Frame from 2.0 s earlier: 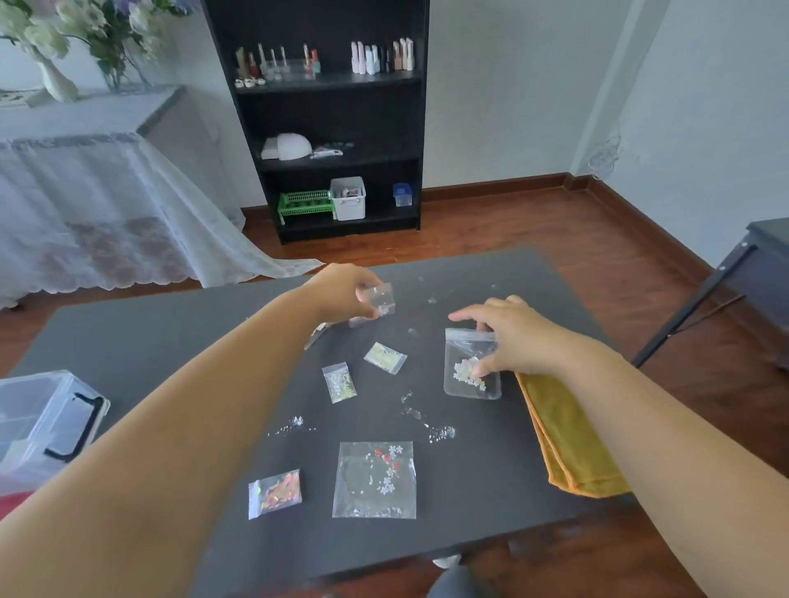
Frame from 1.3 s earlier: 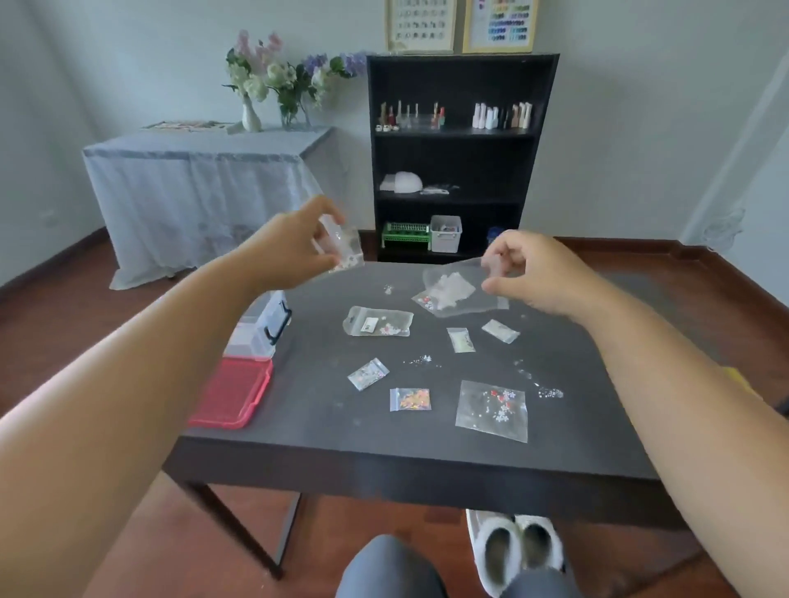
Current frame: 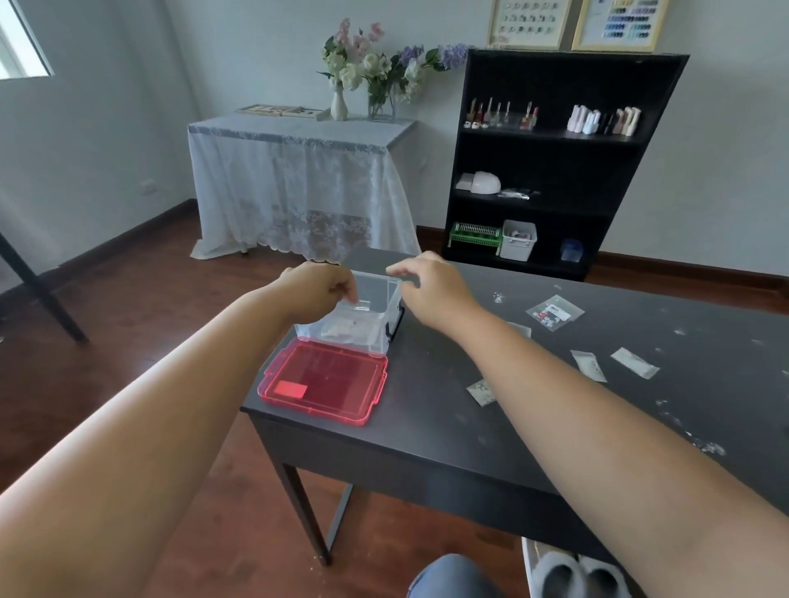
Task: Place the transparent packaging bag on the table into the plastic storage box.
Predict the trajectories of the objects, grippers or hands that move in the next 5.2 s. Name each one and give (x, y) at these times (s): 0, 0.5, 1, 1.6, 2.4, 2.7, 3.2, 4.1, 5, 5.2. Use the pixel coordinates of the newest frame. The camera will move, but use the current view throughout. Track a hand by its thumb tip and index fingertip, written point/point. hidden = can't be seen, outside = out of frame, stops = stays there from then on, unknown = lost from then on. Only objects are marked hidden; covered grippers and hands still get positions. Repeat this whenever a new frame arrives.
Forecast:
square clear bag of colorful charms: (555, 312) (555, 312) (544, 323) (515, 255) (350, 299) hidden hidden hidden hidden hidden
oblong clear pouch with white label: (519, 329) (519, 329) (489, 335) (443, 278) (334, 282) hidden hidden hidden hidden hidden
small bag of orange sequins: (536, 426) (536, 426) (536, 426) (536, 426) (536, 426) (536, 426) (536, 426) (536, 414) (345, 277) (337, 281)
large clear bag of flower charms: (639, 456) (639, 456) (639, 456) (639, 456) (639, 456) (639, 456) (639, 456) (638, 441) (362, 261) (352, 277)
left hand: (341, 288)/(353, 301) (480, 329)/(487, 323) (496, 346)/(488, 305) (433, 263)/(449, 253) (309, 269)/(331, 262) (326, 283)/(339, 282) (492, 365)/(499, 345) (533, 406)/(540, 405) (327, 287)/(331, 279) (317, 288)/(324, 283)
right hand: (408, 281)/(388, 271) (560, 316)/(548, 292) (549, 328)/(555, 295) (530, 243)/(542, 235) (368, 299)/(365, 303) (433, 272)/(401, 271) (608, 381)/(597, 364) (635, 450)/(639, 441) (392, 262)/(372, 255) (366, 281)/(355, 272)

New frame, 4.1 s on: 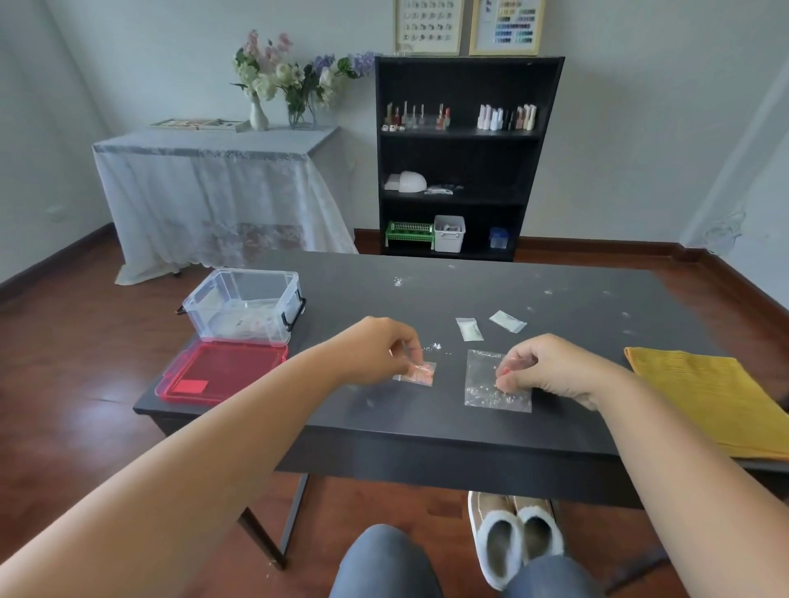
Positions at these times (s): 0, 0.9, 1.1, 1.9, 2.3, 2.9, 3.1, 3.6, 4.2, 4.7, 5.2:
small bag of pale glitter: (470, 329) (470, 329) (470, 329) (470, 329) (469, 329) (504, 323) (505, 324) (505, 325) (487, 309) (307, 266) hidden
small bag of pale yellow glitter: (508, 322) (508, 322) (508, 322) hidden hidden hidden (510, 325) (509, 328) (494, 317) (310, 268) hidden
small bag of multicolor sequins: (380, 361) (380, 361) (380, 361) (380, 361) (385, 359) (387, 360) (388, 360) (381, 359) (362, 324) (239, 278) hidden
small bag of orange sequins: (415, 372) (235, 274) (230, 279) hidden hidden hidden hidden hidden hidden hidden hidden
large clear bag of flower charms: (497, 381) (253, 258) (246, 274) hidden hidden hidden hidden hidden hidden hidden hidden
left hand: (411, 366)/(416, 364) (213, 284)/(215, 276) (206, 287)/(211, 280) (307, 287)/(316, 276) (385, 363)/(365, 351) (388, 369)/(378, 350) (390, 370)/(379, 349) (381, 364)/(373, 351) (352, 324)/(351, 321) (223, 283)/(230, 280) (203, 287)/(207, 291)
right hand: (495, 389)/(498, 381) (281, 256)/(263, 252) (261, 277)/(249, 269) (394, 280)/(385, 272) (463, 331)/(476, 322) (506, 325)/(515, 316) (509, 332)/(513, 321) (515, 322)/(510, 323) (487, 316)/(488, 320) (308, 261)/(299, 265) (256, 289)/(242, 279)

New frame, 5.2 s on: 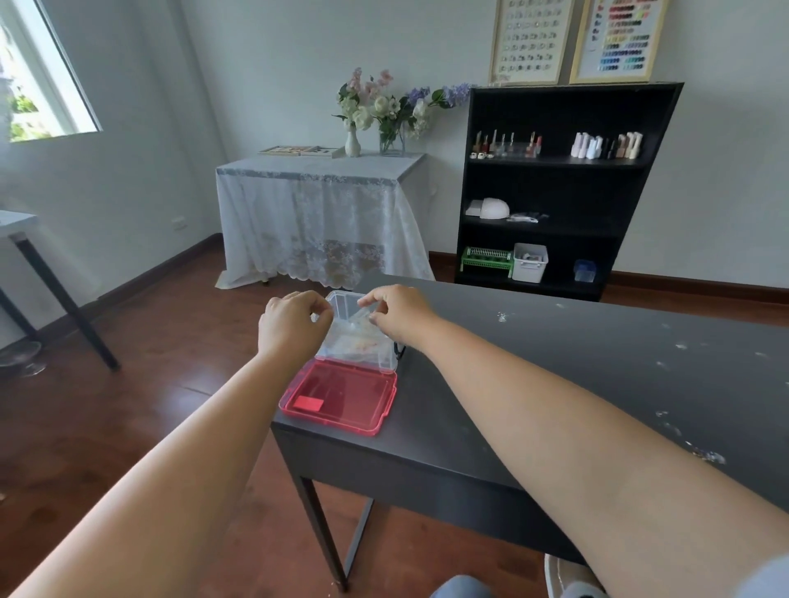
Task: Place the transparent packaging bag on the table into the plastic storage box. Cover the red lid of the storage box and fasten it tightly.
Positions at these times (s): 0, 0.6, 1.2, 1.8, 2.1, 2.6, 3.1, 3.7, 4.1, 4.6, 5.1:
clear plastic storage box: (357, 335) (357, 335) (357, 335) (357, 335) (357, 335) (357, 335) (357, 335) (357, 335) (357, 335) (370, 332) (396, 294)
red plastic lid: (339, 395) (336, 399) (344, 324) (355, 313) (357, 311) (356, 310) (363, 313) (364, 312) (365, 313) (371, 303) (395, 269)
left hand: (327, 309)/(329, 313) (294, 375)/(299, 382) (295, 322)/(298, 309) (317, 310)/(332, 305) (320, 307)/(326, 324) (319, 305)/(328, 299) (314, 307)/(328, 309) (314, 305)/(321, 297) (316, 305)/(324, 298) (352, 314)/(354, 307) (383, 276)/(384, 268)
right hand: (372, 315)/(359, 304) (392, 390)/(393, 370) (414, 345)/(398, 328) (381, 340)/(382, 318) (376, 337)/(380, 319) (370, 341)/(379, 300) (388, 319)/(406, 313) (394, 321)/(414, 305) (390, 325)/(408, 307) (391, 330)/(386, 319) (420, 289)/(410, 280)

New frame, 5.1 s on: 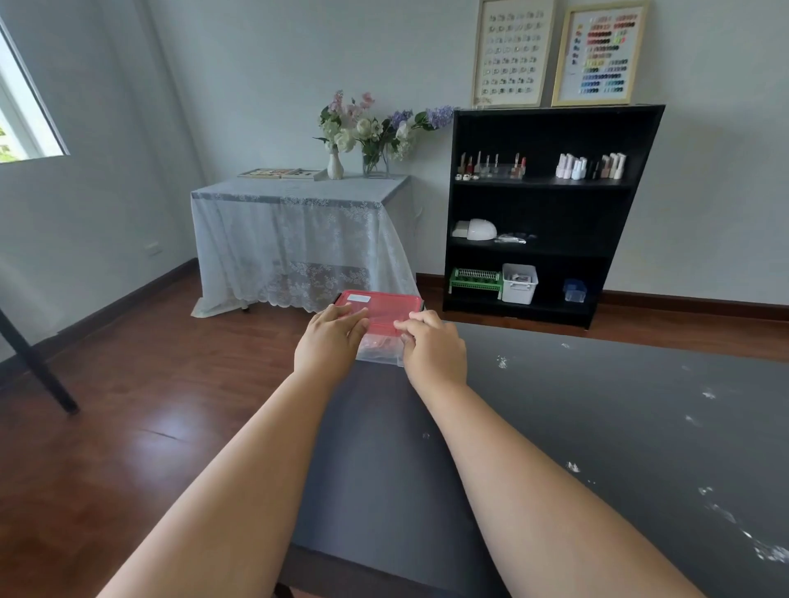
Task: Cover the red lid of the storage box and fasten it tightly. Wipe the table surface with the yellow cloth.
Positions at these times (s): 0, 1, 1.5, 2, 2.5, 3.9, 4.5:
clear plastic storage box: (380, 339) (376, 321) stops
yellow cloth: hidden outside outside outside outside (788, 483) outside
left hand: (364, 320)/(365, 309) (452, 350)/(456, 327) (665, 504)/(660, 470) (712, 506)/(676, 458) (712, 497)/(677, 450) (698, 540)/(658, 474) (685, 541)/(655, 478)
right hand: (408, 335)/(396, 323) (482, 377)/(467, 361) outside outside outside (735, 436)/(721, 421) outside

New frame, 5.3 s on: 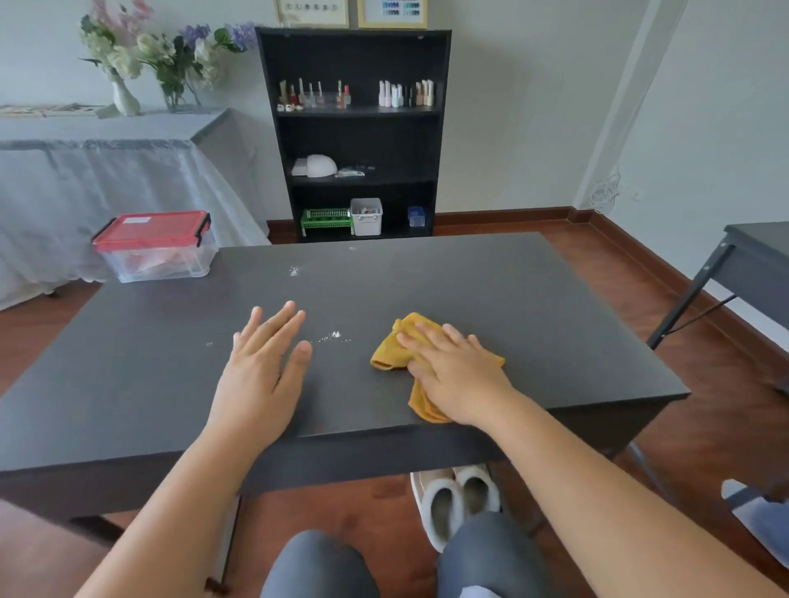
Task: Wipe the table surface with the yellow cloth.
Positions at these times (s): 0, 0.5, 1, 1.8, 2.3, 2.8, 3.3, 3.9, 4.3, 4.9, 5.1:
yellow cloth: (432, 365) (386, 337) (233, 386) (456, 373) (218, 369) (423, 300) (290, 323) (348, 257) (494, 259) (314, 325) (261, 370)
left hand: (303, 340)/(302, 308) (174, 357)/(181, 336) (110, 348)/(139, 333) (142, 353)/(157, 339) (122, 323)/(148, 337) (227, 317)/(227, 306) (220, 292)/(226, 283) (233, 295)/(226, 278) (234, 297)/(231, 282) (215, 298)/(219, 286) (194, 305)/(202, 289)
right hand: (413, 358)/(400, 330) (358, 317)/(370, 309) (184, 398)/(177, 375) (421, 377)/(401, 353) (158, 377)/(148, 357) (394, 287)/(394, 269) (244, 318)/(239, 299) (323, 246)/(322, 235) (470, 247)/(472, 233) (274, 316)/(282, 295) (208, 369)/(208, 341)

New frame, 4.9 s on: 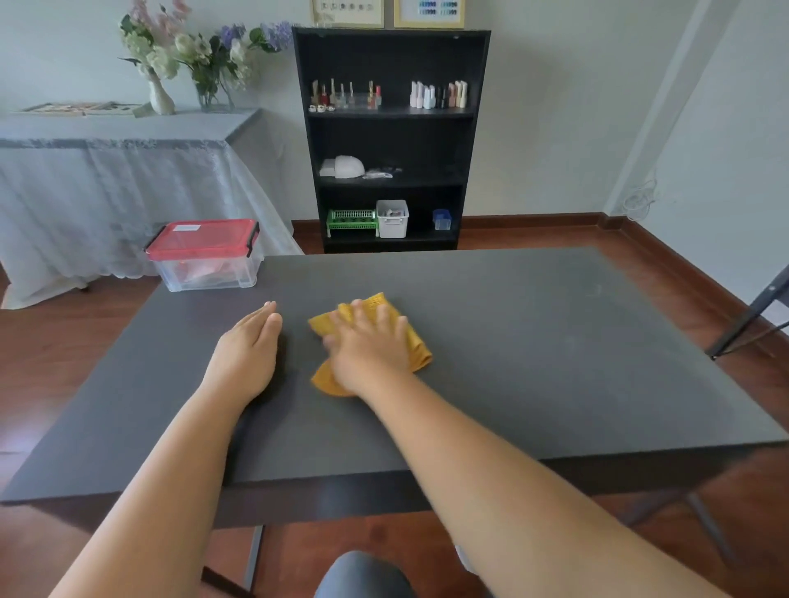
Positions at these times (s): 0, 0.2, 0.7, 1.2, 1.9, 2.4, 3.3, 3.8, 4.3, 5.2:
yellow cloth: (367, 344) (317, 392) (652, 367) (483, 416) (722, 428) (566, 320) (687, 427) (518, 319) (562, 271) (675, 377)
left hand: (272, 315)/(272, 301) (254, 324)/(259, 305) (362, 379)/(363, 352) (355, 385)/(354, 358) (494, 402)/(476, 362) (495, 374)/(481, 340) (496, 376)/(482, 340) (499, 375)/(484, 338) (495, 375)/(483, 337) (495, 378)/(481, 343)
right hand: (329, 334)/(334, 311) (267, 392)/(264, 360) (621, 348)/(611, 323) (439, 400)/(445, 366) (687, 401)/(677, 371) (538, 306)/(525, 286) (646, 407)/(631, 370) (490, 312)/(476, 291) (542, 257)/(532, 244) (635, 357)/(619, 330)

